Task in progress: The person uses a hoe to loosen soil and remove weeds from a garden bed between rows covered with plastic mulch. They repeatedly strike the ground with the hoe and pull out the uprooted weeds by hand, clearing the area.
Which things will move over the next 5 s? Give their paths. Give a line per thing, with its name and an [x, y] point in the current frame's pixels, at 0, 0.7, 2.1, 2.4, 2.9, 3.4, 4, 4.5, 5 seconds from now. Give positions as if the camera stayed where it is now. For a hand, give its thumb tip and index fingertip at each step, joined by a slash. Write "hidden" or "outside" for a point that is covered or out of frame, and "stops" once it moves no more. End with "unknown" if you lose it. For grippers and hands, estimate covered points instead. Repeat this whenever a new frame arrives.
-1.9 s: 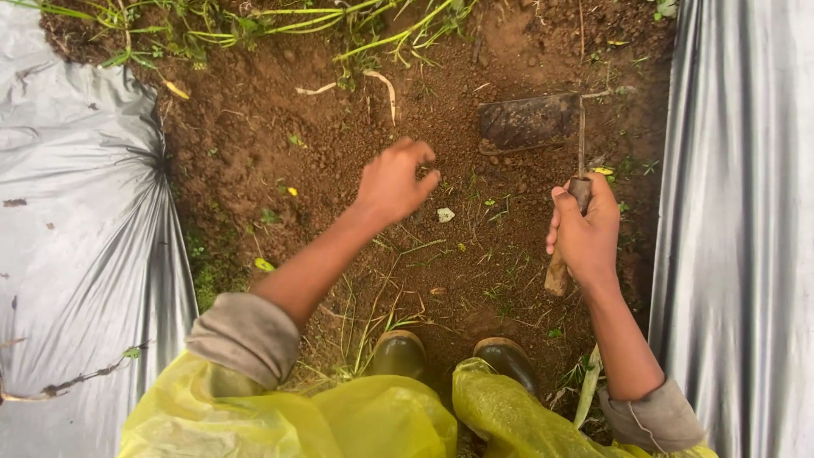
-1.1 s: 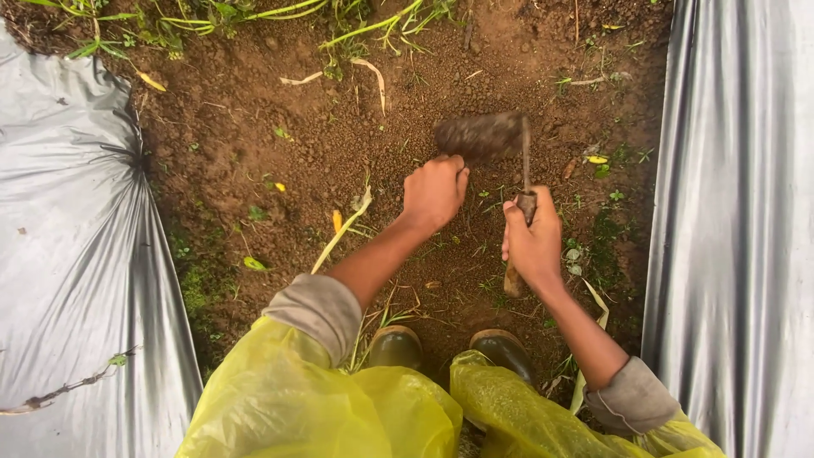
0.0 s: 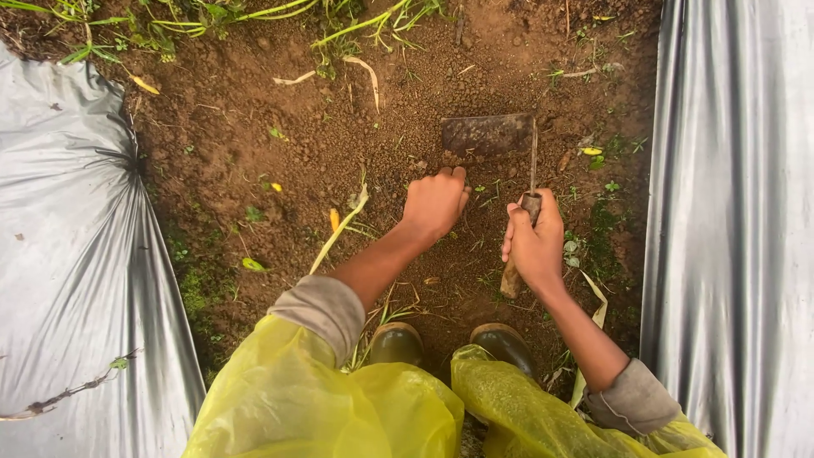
hand hoe with wooden handle: [525, 176] [532, 178] [513, 185] [504, 203] [501, 204] [501, 201] [555, 168] [558, 181] [537, 198]
left hand: [464, 192]/[456, 178] [452, 200]/[454, 189] [446, 205]/[447, 194] [447, 205]/[448, 197] [446, 206]/[446, 197] [445, 205]/[444, 199] [483, 184]/[489, 176] [487, 187]/[485, 180] [487, 193]/[486, 195]
right hand: [517, 206]/[514, 209] [520, 212]/[517, 211] [505, 218]/[501, 218] [498, 232]/[495, 235] [496, 235]/[491, 235] [497, 230]/[493, 231] [544, 195]/[543, 197] [542, 209]/[542, 210] [528, 229]/[524, 232]

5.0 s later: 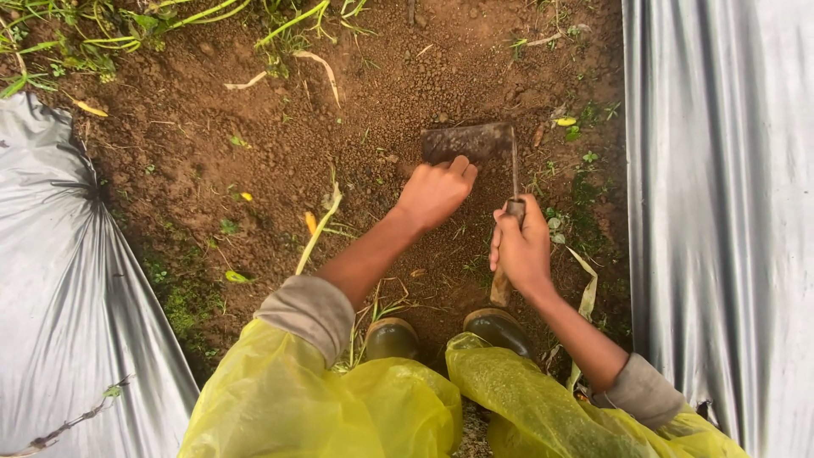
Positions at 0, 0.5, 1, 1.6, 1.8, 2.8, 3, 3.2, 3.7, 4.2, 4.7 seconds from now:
hand hoe with wooden handle: [509, 181] [513, 177] [493, 192] [532, 141] [532, 141] [515, 143] [408, 144] [357, 192] [299, 197] [309, 229] [188, 213]
left hand: [463, 178]/[462, 181] [456, 183]/[459, 177] [447, 196]/[450, 191] [457, 182]/[474, 177] [459, 179]/[471, 179] [361, 117]/[348, 117] [301, 195]/[293, 188] [318, 249]/[300, 229] [326, 339]/[314, 308] [260, 380]/[256, 362] [249, 319]/[244, 304]
right hand: [503, 214]/[500, 217] [507, 206]/[502, 208] [488, 223]/[485, 227] [522, 169]/[521, 172] [522, 169]/[520, 172] [505, 179]/[508, 180] [410, 176]/[407, 174] [367, 214]/[366, 217] [311, 220]/[312, 222] [321, 250]/[328, 238] [207, 238]/[213, 241]

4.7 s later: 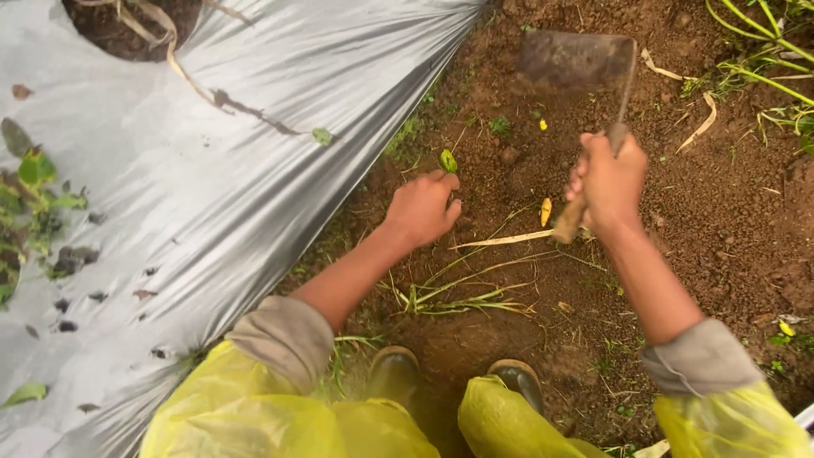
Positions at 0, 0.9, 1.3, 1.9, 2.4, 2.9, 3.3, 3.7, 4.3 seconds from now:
hand hoe with wooden handle: [614, 109] [637, 81] [616, 106] [614, 98] [584, 154] [565, 171] [611, 169] [586, 193] [561, 198]
small green weed tuft: [499, 126] [499, 126] [499, 126] [499, 126] [499, 126] [499, 126] [499, 126] [514, 182] hidden
left hand: [456, 205]/[456, 190] [476, 188]/[482, 166] [474, 193]/[480, 175] [477, 196]/[482, 180] [473, 198]/[476, 181] [460, 197]/[463, 182] [485, 204]/[491, 183] [508, 190]/[512, 175] [440, 178]/[444, 169]
right hand: [585, 136]/[583, 143] [605, 109]/[601, 110] [590, 135]/[585, 136] [588, 127]/[582, 129] [565, 186]/[562, 188] [555, 202]/[553, 207] [590, 196]/[587, 201] [571, 219]/[571, 224] [566, 223]/[560, 224]

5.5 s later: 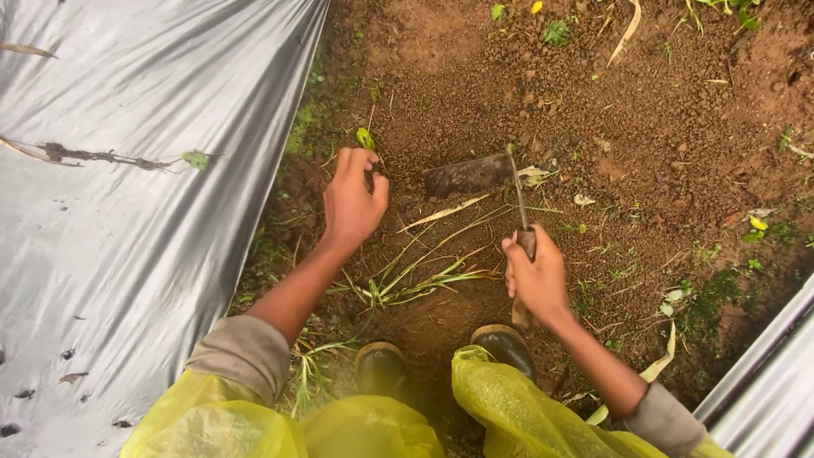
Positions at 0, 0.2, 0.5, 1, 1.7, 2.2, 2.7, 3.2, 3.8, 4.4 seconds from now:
hand hoe with wooden handle: [514, 211] [576, 145] [601, 158] [637, 120] [674, 72] [633, 66] [626, 167] [636, 120] [556, 83] [435, 160]
yellow-orange leaf: [497, 170] [500, 171] [498, 172] [539, 129] [564, 70] [576, 42] [588, 15] [585, 8] outside [547, 13]
left hand: [374, 177]/[377, 165] [374, 179]/[375, 169] [382, 183]/[384, 174] [428, 240]/[441, 212] [442, 267]/[446, 252] [440, 257]/[446, 242] [444, 249]/[454, 226] [434, 251]/[443, 233] [355, 215]/[349, 185] [351, 200]/[341, 164]
right hand: [510, 245]/[506, 247] [562, 174]/[559, 173] [578, 199]/[573, 197] [603, 158]/[603, 155] [632, 108]/[632, 103] [605, 89]/[603, 98] [600, 196]/[602, 202] [608, 152]/[603, 153] [531, 130]/[534, 131] [428, 199]/[430, 201]

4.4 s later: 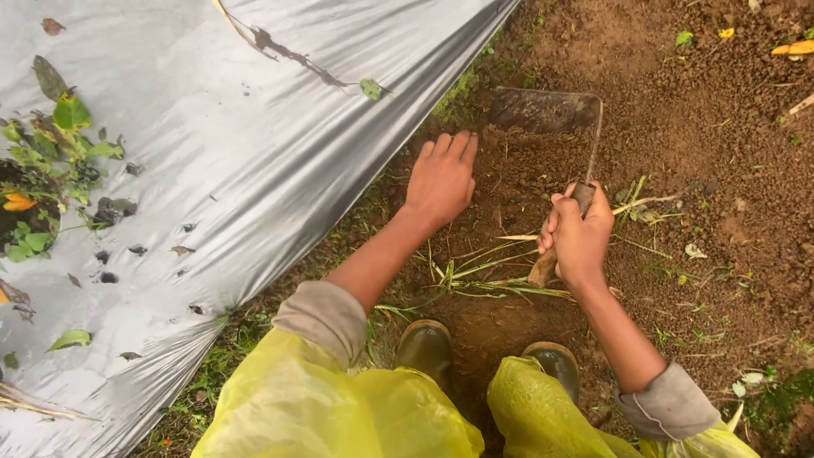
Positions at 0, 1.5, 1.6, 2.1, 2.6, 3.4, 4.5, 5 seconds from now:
hand hoe with wooden handle: [585, 162] [521, 174] [538, 164] [509, 173] [517, 180] [492, 203] [616, 150] [635, 190]
left hand: [468, 177]/[473, 139] [443, 193]/[451, 167] [442, 199]/[449, 176] [423, 199]/[418, 205] [417, 212]/[416, 193] [429, 207]/[429, 193] [461, 211]/[459, 193] [467, 198]/[468, 192]
right hand: [560, 198]/[563, 200] [505, 210]/[505, 209] [512, 201]/[517, 204] [495, 211]/[498, 210] [504, 213]/[506, 215] [484, 236]/[482, 239] [581, 187]/[584, 188] [600, 222]/[601, 225]

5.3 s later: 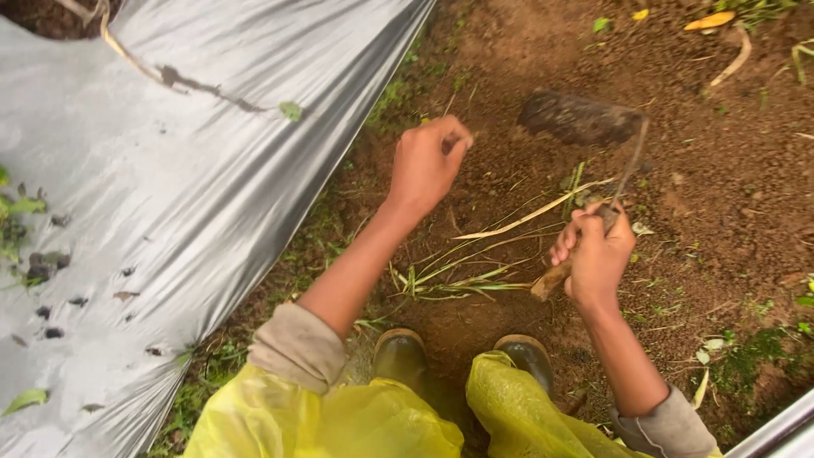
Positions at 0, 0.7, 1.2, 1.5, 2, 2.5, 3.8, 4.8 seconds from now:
hand hoe with wooden handle: [617, 177] [648, 203] [613, 166] [693, 35] [803, 188] [664, 271] outside outside
long pale dry leaf strip: [537, 214] [537, 214] [537, 214] [537, 214] [537, 214] [537, 214] outside [707, 281]
left hand: [465, 142]/[466, 142] [573, 58]/[573, 55] [478, 175]/[485, 175] [468, 189]/[473, 183] [511, 210]/[511, 201] [575, 199]/[583, 195] [739, 272]/[750, 252] [668, 273]/[673, 256]
right hand: [580, 212]/[584, 216] [612, 235]/[612, 243] [589, 201]/[587, 207] [660, 46]/[660, 57] [757, 203]/[758, 210] [648, 291]/[638, 302] outside outside

